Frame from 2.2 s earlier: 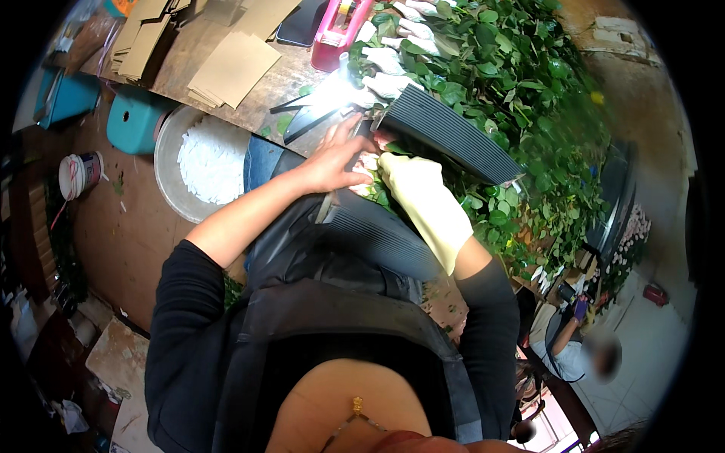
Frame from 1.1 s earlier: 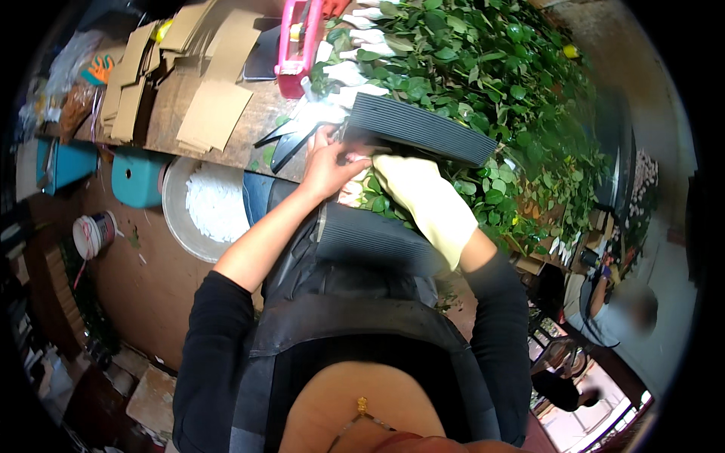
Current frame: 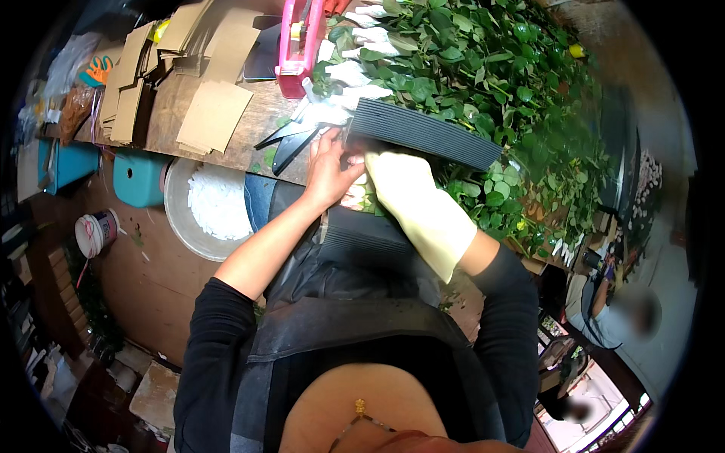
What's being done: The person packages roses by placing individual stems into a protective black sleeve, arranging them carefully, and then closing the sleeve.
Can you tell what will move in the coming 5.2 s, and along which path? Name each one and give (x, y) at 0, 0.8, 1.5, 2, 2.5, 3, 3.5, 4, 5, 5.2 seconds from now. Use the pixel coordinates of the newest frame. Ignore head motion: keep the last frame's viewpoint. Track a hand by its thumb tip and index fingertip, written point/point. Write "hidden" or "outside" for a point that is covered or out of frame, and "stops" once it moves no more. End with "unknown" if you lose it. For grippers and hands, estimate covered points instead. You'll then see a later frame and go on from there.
black corrugated wrapping sheet: hidden hidden outside outside (417, 78) (408, 129) (412, 116) (421, 91) (421, 117) (413, 117)
small brown cardboard piece: (217, 114) (217, 114) (217, 114) (217, 114) (217, 114) (217, 114) (217, 114) (217, 114) (378, 178) (369, 177)
left hand: (362, 167)/(359, 148) (358, 171)/(341, 160) (331, 146)/(319, 132) outside (403, 224)/(400, 198) (342, 171)/(318, 177) (379, 200)/(397, 164) (385, 197)/(399, 162) (372, 196)/(386, 171) (337, 183)/(348, 153)
right hand: (374, 169)/(370, 153) (362, 207)/(383, 199) (374, 234)/(369, 205) (365, 242)/(357, 206) (435, 153)/(424, 134) (413, 206)/(412, 193) (404, 214)/(395, 194) (306, 148)/(287, 114) (391, 176)/(386, 180) (383, 175)/(387, 187)

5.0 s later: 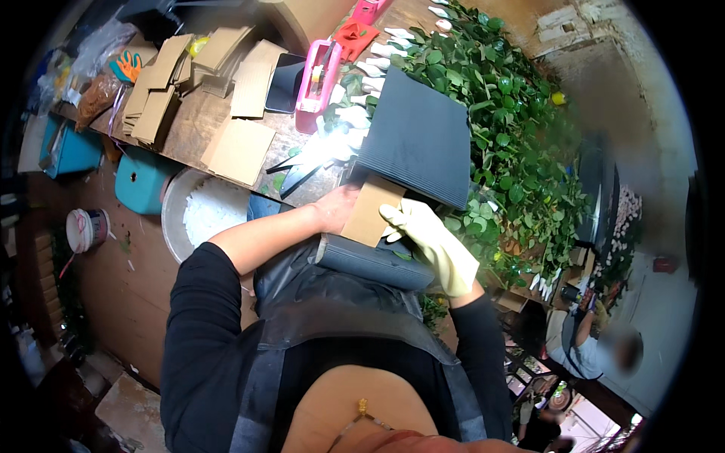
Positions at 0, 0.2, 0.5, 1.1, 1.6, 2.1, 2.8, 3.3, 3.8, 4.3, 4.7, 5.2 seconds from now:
black corrugated wrapping sheet: (412, 161) (405, 161) (404, 160) (401, 164) (410, 160) (395, 170) (411, 168) stops
small brown cardboard piece: (372, 211) (366, 209) (372, 208) (367, 221) (368, 220) (370, 219) (382, 198) stops
leafy rose stem: hidden hidden hidden hidden hidden (475, 134) (441, 248) (420, 256) stops
leafy rose stem: hidden hidden hidden hidden hidden hidden hidden (446, 153) (483, 140) (428, 245) stops
leafy rose stem: hidden hidden hidden hidden hidden hidden hidden hidden hidden hidden (452, 143) (486, 171)
left hand: (364, 228)/(378, 207) (334, 214)/(347, 188) (351, 226)/(368, 203) (356, 237)/(377, 197) (351, 235)/(372, 195) (351, 240)/(367, 201) (349, 243)/(364, 203) (340, 239)/(342, 221) (344, 236)/(347, 222) (345, 239)/(365, 197) (348, 225)/(354, 214) (352, 229)/(358, 217)
right hand: (384, 208)/(379, 213) (376, 208)/(378, 220) (376, 207)/(376, 219) (368, 243)/(375, 236) (475, 149)/(484, 124) (474, 146)/(478, 139) (464, 261)/(453, 247) (462, 164)/(461, 160) (517, 168)/(514, 156) (448, 258)/(444, 250) (461, 159)/(464, 145) (505, 192)/(506, 173)

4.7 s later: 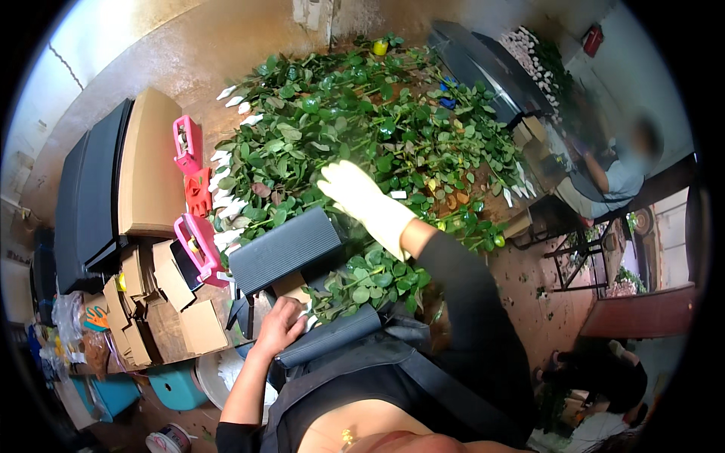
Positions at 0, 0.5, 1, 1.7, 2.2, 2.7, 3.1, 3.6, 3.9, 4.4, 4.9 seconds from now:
leafy rose stem: (317, 193) (338, 199) (290, 72) stops
rose stem with reddish leaves: (288, 187) (288, 187) (288, 187) (280, 149) hidden hidden hidden hidden hidden hidden hidden
leafy rose stem: hidden hidden hidden hidden (302, 177) (250, 94) (295, 124) stops
leafy rose stem: hidden hidden hidden hidden hidden hidden (320, 202) (307, 175) (325, 163) (376, 259) (368, 262)
left hand: (304, 320)/(301, 310) (309, 321)/(306, 309) (302, 327)/(307, 314) (305, 322)/(307, 314) (308, 325)/(309, 315) (308, 324)/(309, 314) (304, 325)/(307, 315) (304, 321)/(305, 312) (307, 318)/(306, 309) (302, 317)/(288, 287) (294, 309)/(296, 297)
right hand: (335, 195)/(327, 184) (376, 189)/(360, 176) (342, 133)/(341, 135) (399, 126)/(375, 119) (332, 152)/(333, 152) (302, 68)/(292, 60) (347, 186)/(346, 187) (349, 142)/(345, 138) (373, 134)/(359, 121) (423, 242)/(425, 238) (383, 189)/(385, 184)

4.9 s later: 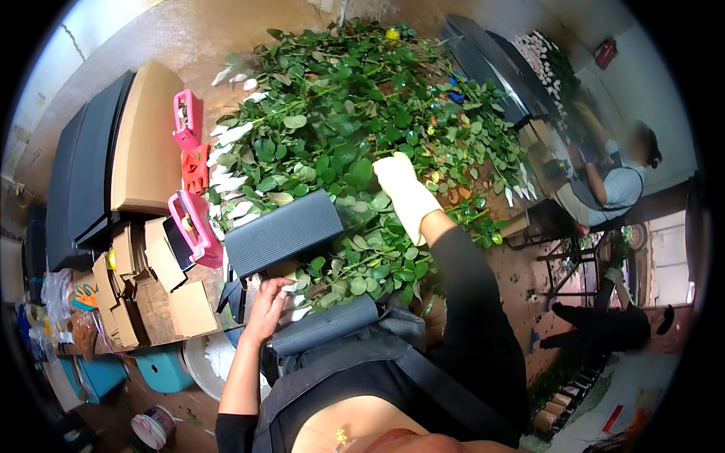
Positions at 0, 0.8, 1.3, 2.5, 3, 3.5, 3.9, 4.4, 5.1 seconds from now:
leafy rose stem: (362, 290) (362, 290) (362, 290) (362, 290) (362, 290) (362, 290) (362, 290) (362, 290) (337, 296)
leafy rose stem: (362, 275) (362, 275) (362, 275) (362, 275) (362, 275) (362, 275) (362, 275) (321, 290) (320, 289)
leafy rose stem: (368, 251) (368, 251) (368, 251) (368, 251) (328, 266) (315, 274) (301, 283) stops
leafy rose stem: (340, 181) (343, 250) (294, 279) (241, 295) stops
white mesh bud sleeves: hidden (285, 278) (287, 280) (248, 305) (272, 282) (281, 283) (266, 319) (278, 340) (267, 326)
left hand: (286, 294)/(289, 282) (295, 288)/(273, 266) (290, 291)/(279, 264) (238, 290)/(245, 293) (275, 273)/(278, 276) (283, 283)/(281, 289) (252, 299)/(254, 306) (267, 308)/(271, 324) (252, 302)/(261, 305)
right hand: (384, 176)/(385, 171) (439, 213)/(429, 211) (330, 283)/(327, 253) (305, 266)/(314, 257) (310, 267)/(322, 257) (314, 278)/(313, 257) (315, 284)/(314, 258) (321, 282)/(311, 257) (324, 292)/(327, 282)

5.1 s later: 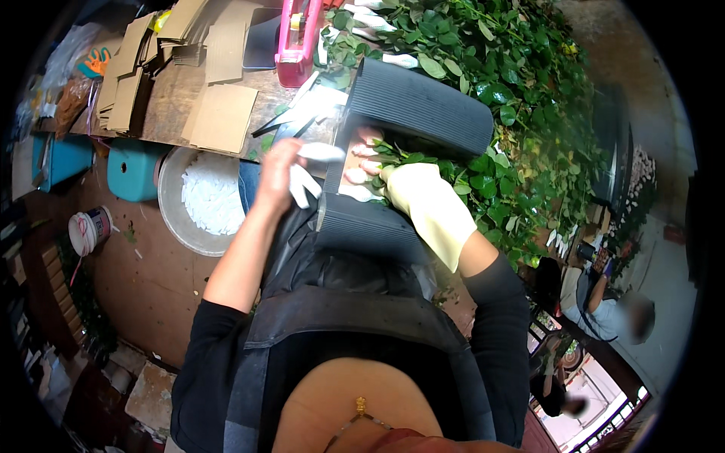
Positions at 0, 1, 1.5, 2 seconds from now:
leafy rose stem: (387, 200) (371, 195) hidden hidden
white mesh bud sleeves: (302, 183) (270, 205) hidden hidden
left hand: (306, 148)/(311, 157) (269, 173)/(269, 178) (349, 192)/(338, 149) (349, 201)/(356, 169)
right hand: (385, 189)/(390, 181) (377, 197)/(376, 189) (371, 195)/(369, 188) (379, 190)/(385, 177)

